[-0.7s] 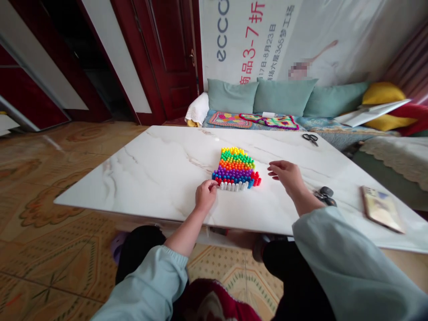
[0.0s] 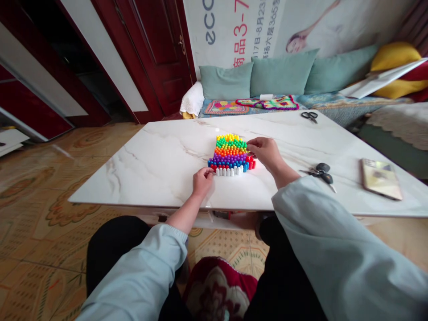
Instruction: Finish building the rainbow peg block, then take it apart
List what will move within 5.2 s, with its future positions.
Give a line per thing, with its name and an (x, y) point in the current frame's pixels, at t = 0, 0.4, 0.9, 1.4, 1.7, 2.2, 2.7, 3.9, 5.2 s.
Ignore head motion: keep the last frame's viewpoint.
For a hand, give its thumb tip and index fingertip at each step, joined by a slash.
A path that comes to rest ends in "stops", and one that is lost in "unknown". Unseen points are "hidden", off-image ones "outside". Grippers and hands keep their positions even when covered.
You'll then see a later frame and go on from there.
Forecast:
rainbow peg blocks: (231, 155) (231, 155) (231, 155) (231, 155) (231, 155) (232, 157) (228, 158) (209, 150) (197, 148)
left hand: (211, 174)/(214, 171) (211, 174)/(215, 171) (210, 174)/(214, 171) (210, 175)/(214, 172) (209, 173)/(211, 167) (215, 186)/(213, 154) (227, 175)/(223, 156) (187, 155)/(182, 146) (191, 153)/(194, 146)
right hand: (249, 148)/(246, 146) (246, 148)/(243, 148) (250, 151)/(247, 151) (253, 153)/(250, 153) (254, 154)/(251, 153) (240, 172)/(250, 146) (227, 171)/(232, 156) (202, 140)/(204, 138) (199, 149)/(201, 141)

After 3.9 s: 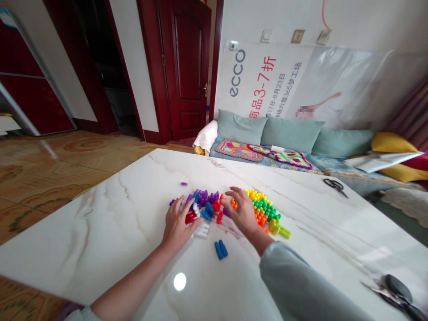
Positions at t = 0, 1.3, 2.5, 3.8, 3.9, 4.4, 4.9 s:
rainbow peg blocks: (226, 210) (212, 203) (206, 214) (207, 218) (208, 218) (209, 213) (209, 214)
left hand: (199, 215)/(194, 199) (204, 212)/(209, 202) (208, 230)/(205, 206) (208, 227)/(207, 211) (208, 228)/(207, 211) (209, 226)/(212, 209) unknown
right hand: (224, 200)/(226, 194) (217, 210)/(220, 197) (216, 198)/(219, 195) (234, 236)/(232, 208) (229, 279)/(226, 234) (240, 244)/(243, 222) (237, 249)/(241, 224)

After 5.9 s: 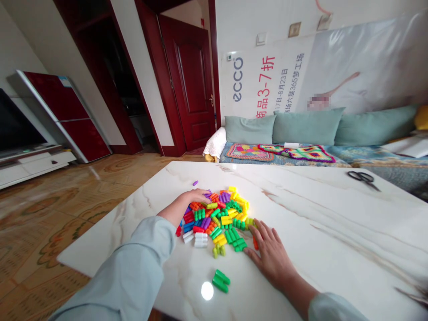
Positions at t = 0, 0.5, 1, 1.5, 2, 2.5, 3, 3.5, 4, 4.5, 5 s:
rainbow peg blocks: (218, 218) (217, 218) (216, 219) (216, 220) (230, 220) (243, 224) (245, 224) stops
right hand: (246, 247)/(249, 226) (246, 246)/(248, 226) (246, 246)/(251, 224) (244, 251)/(252, 220) (245, 251)/(252, 220) (266, 247)/(267, 222) (266, 249)/(267, 224) stops

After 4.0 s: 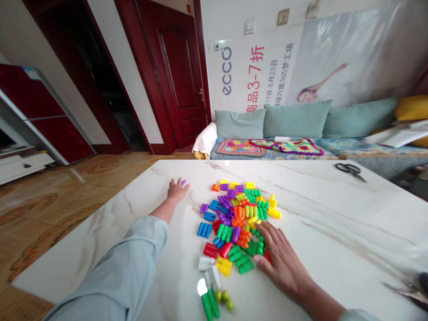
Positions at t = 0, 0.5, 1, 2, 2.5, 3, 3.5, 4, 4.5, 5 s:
yellow peg block: hidden hidden hidden hidden hidden (275, 228) (288, 252) (277, 248) (277, 233) (290, 224)
left hand: (189, 185)/(184, 180) (214, 185)/(217, 189) (239, 184)/(239, 190) (227, 270)/(230, 236) (224, 265)/(232, 237) (227, 276)/(243, 260) (229, 297)/(250, 293) (225, 287)/(249, 286) (220, 283)/(246, 283) (221, 283)/(247, 284)
right hand: (255, 256)/(256, 225) (254, 256)/(255, 225) (255, 254)/(255, 225) (266, 234)/(267, 216) (259, 214)/(260, 205) (240, 257)/(246, 229) (280, 258)/(284, 235) (272, 249)/(274, 240) (282, 233)/(276, 226) (294, 225)/(292, 212)

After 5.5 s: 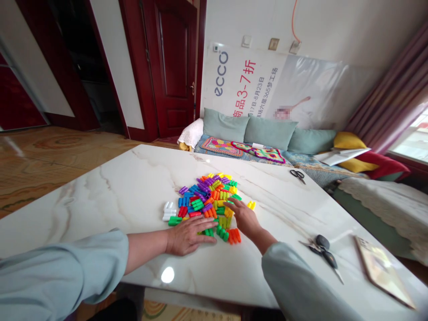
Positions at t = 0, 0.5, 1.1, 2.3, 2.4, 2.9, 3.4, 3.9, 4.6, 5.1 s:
yellow peg block: (251, 205) (251, 205) (251, 205) (241, 193) (243, 194) stops
yellow peg block: (229, 212) (231, 210) (257, 211) hidden hidden hidden hidden hidden hidden hidden
yellow peg block: hidden hidden hidden (229, 214) (229, 214) (229, 214) (231, 212) (246, 202) (243, 198) (243, 198)
right hand: (239, 214)/(225, 205) (232, 211)/(230, 211) (258, 213)/(258, 210) (240, 197)/(242, 191) (244, 197)/(245, 191) (234, 202)/(235, 204) (229, 213)/(230, 209) (247, 204)/(246, 202) (244, 207)/(242, 203) (237, 214)/(237, 213)

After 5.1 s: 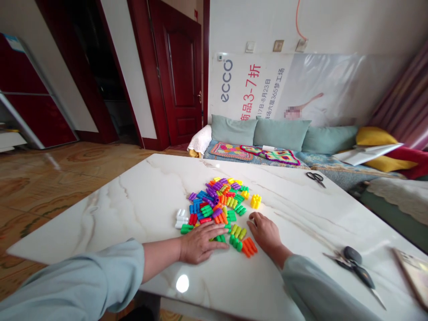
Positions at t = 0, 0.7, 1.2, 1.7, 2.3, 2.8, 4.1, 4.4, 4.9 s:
yellow peg block: hidden hidden hidden hidden (233, 188) (232, 190) (255, 210) (252, 206) (252, 206)
left hand: (210, 252)/(228, 247) (245, 191)/(243, 178) (245, 190)/(245, 187) (241, 194)/(245, 189) (231, 191)/(238, 190) (230, 196)/(237, 190) (237, 217)/(244, 217) (238, 217)/(244, 217) (236, 199)/(240, 201)
right hand: (250, 221)/(250, 220) (251, 221)/(248, 221) (251, 222)/(248, 222) (251, 221)/(249, 221) (250, 221)/(248, 220) (252, 217)/(251, 219) (259, 219)/(256, 218) (256, 219)/(254, 212) (233, 219)/(233, 205)

